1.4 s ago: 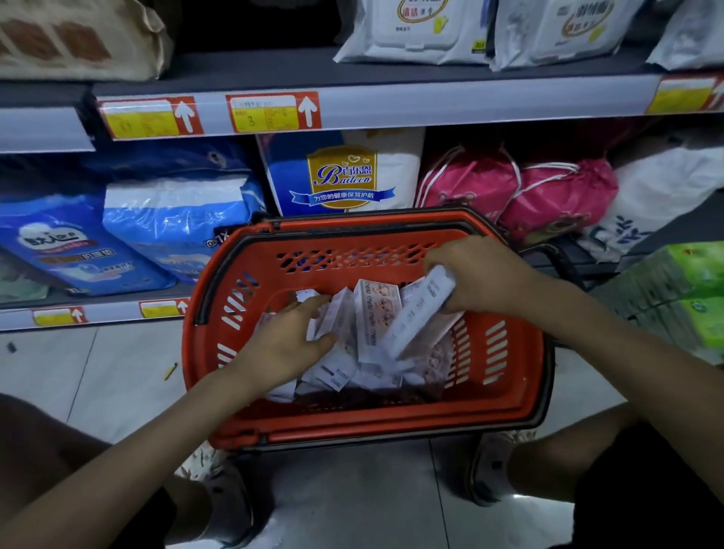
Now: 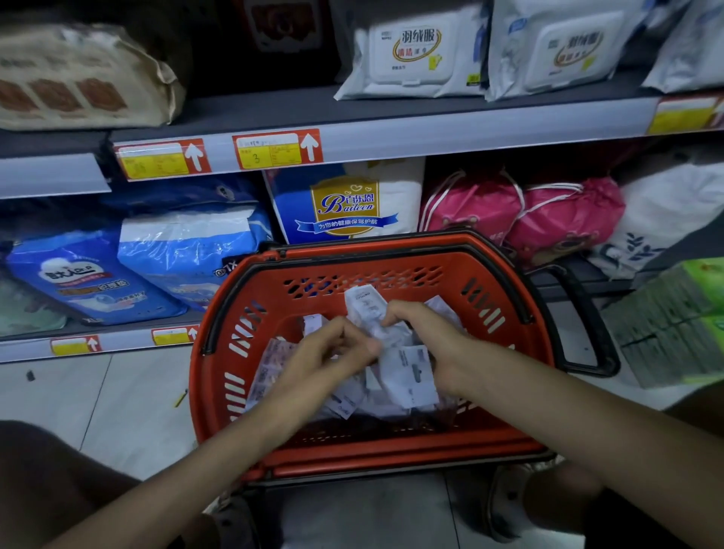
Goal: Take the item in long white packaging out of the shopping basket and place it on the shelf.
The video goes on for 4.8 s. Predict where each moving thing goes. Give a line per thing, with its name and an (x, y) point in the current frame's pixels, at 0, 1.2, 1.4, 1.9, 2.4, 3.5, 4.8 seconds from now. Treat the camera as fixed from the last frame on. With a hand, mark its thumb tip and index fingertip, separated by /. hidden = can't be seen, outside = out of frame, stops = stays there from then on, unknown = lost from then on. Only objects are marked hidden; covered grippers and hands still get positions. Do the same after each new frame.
long white tissue multipack: (376, 320) (313, 286) (308, 279) (200, 233) hidden hidden hidden
left hand: (377, 341)/(367, 357) (285, 273)/(289, 262) (266, 261)/(282, 246) (221, 256)/(255, 214) outside outside outside
right hand: (374, 323)/(376, 342) (372, 296)/(353, 281) (360, 308)/(346, 279) (373, 279)/(303, 241) (298, 84)/outside outside outside

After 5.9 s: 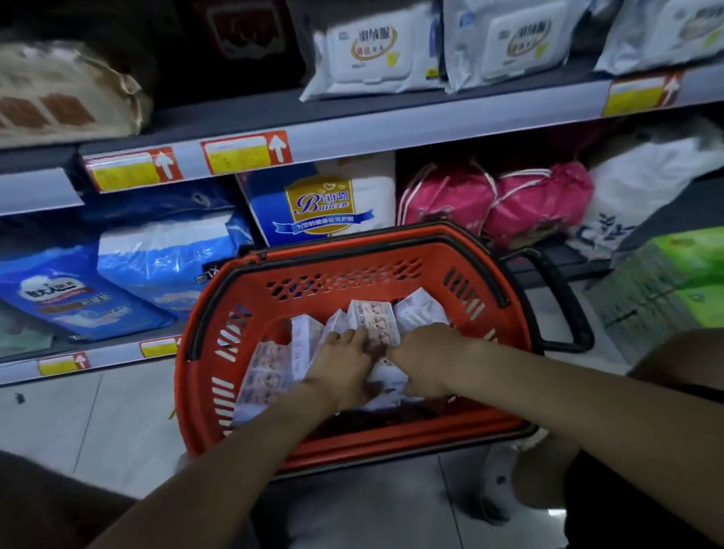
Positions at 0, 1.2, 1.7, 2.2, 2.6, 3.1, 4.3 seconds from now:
long white tissue multipack: (374, 325) (368, 334) (347, 324) (348, 291) (327, 294) (309, 294) (257, 228)
left hand: (377, 385)/(371, 351) (351, 318)/(354, 335) (316, 304)/(331, 304) (276, 325)/(290, 323) (283, 311)/(293, 316) (262, 298)/(276, 306) (211, 213)/(221, 207)
right hand: (405, 382)/(398, 361) (390, 347)/(372, 310) (359, 338)/(352, 305) (362, 300)/(368, 284) (356, 283)/(359, 283) (350, 283)/(347, 290) (352, 240)/(328, 208)

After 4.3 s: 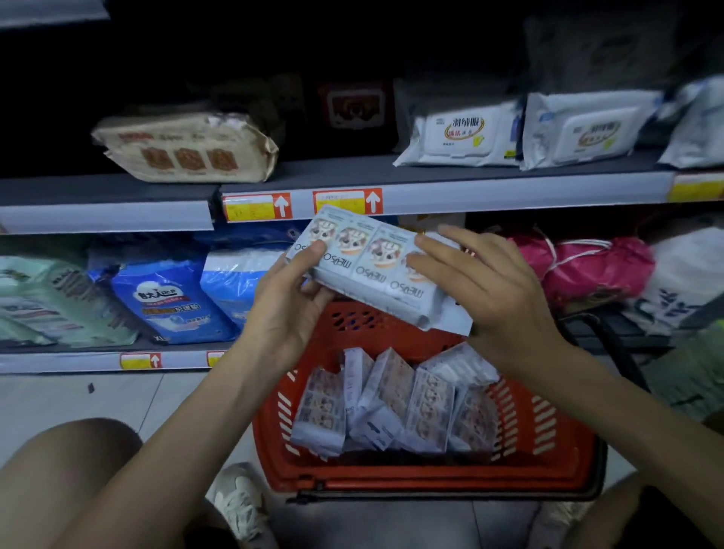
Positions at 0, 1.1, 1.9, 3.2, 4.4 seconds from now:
long white tissue multipack: (373, 266) outside outside outside hidden
left hand: (328, 249)/(329, 244) outside outside (351, 138)/(334, 19) (352, 458)/(356, 378)
right hand: (438, 285)/(424, 255) outside outside (434, 141)/outside (460, 443)/(456, 428)

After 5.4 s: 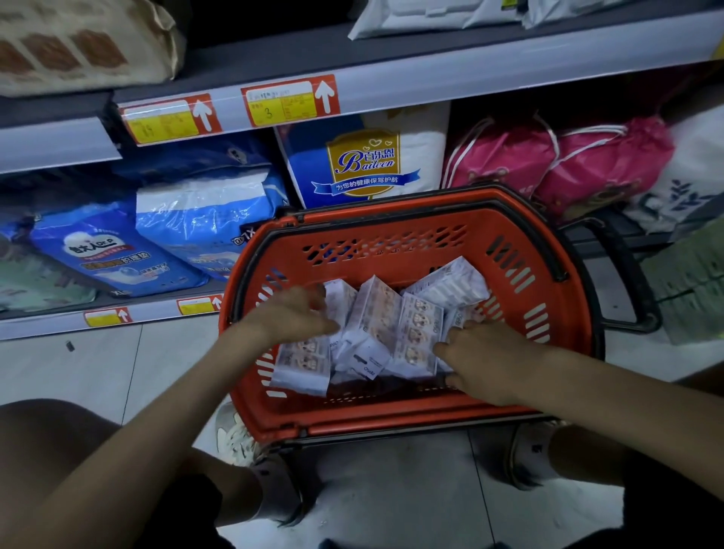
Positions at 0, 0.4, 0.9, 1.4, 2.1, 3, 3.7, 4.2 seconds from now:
long white tissue multipack: (303, 357) (302, 344) (299, 342) (387, 255) (420, 284) (346, 249) (373, 241) (233, 122)
left hand: (339, 328)/(328, 312) (347, 376)/(318, 318) (322, 343)/(309, 334) (351, 274)/(361, 244) (389, 269)/(395, 273) (331, 241)/(341, 259) (335, 237)/(339, 251) (273, 96)/(284, 96)
right hand: (438, 369)/(431, 341) (434, 374)/(430, 348) (442, 368)/(439, 344) (396, 240)/(392, 268) (410, 254)/(398, 259) (396, 285)/(384, 230) (414, 255)/(411, 221) (469, 224)/(388, 143)

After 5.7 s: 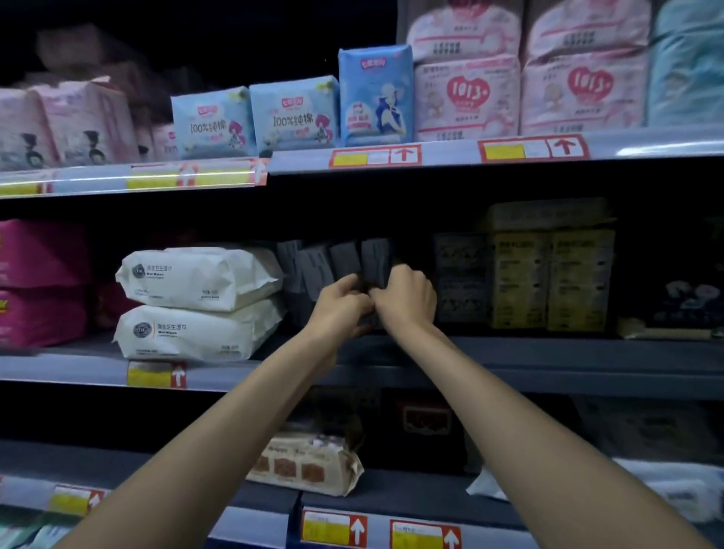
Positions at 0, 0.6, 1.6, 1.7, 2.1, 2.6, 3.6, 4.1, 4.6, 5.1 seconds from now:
left hand: (369, 306)/(363, 279) (391, 330)/(375, 284) outside/(499, 496) outside outside outside outside outside outside outside
right hand: (377, 287)/(387, 292) (416, 334)/(427, 283) outside outside outside outside outside outside outside outside

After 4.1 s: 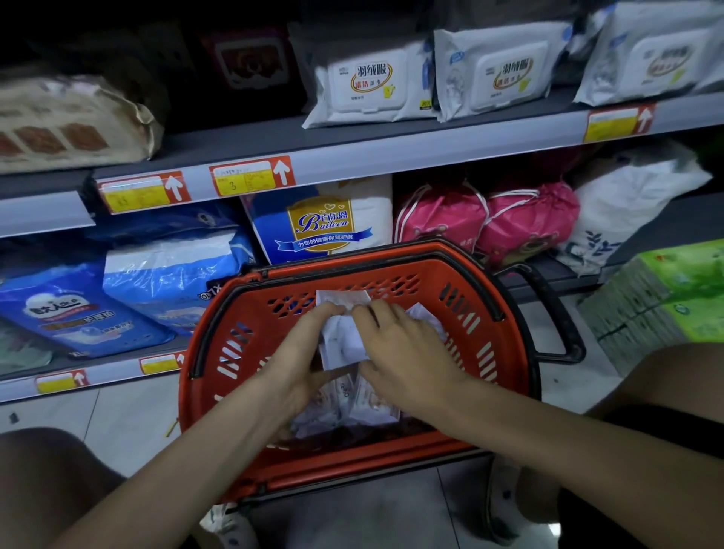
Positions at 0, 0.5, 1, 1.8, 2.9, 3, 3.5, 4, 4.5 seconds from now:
long white tissue multipack: (344, 328) (349, 250) (230, 118) hidden outside outside outside outside hidden
left hand: (336, 306)/(358, 321) (318, 273)/(312, 283) (199, 155)/(162, 128) outside outside outside outside (293, 284)/(267, 198) (321, 382)/(309, 339)
right hand: (382, 372)/(367, 329) (385, 266)/(394, 254) (358, 191)/(349, 178) outside outside outside outside (360, 290)/(356, 199) (417, 399)/(417, 378)

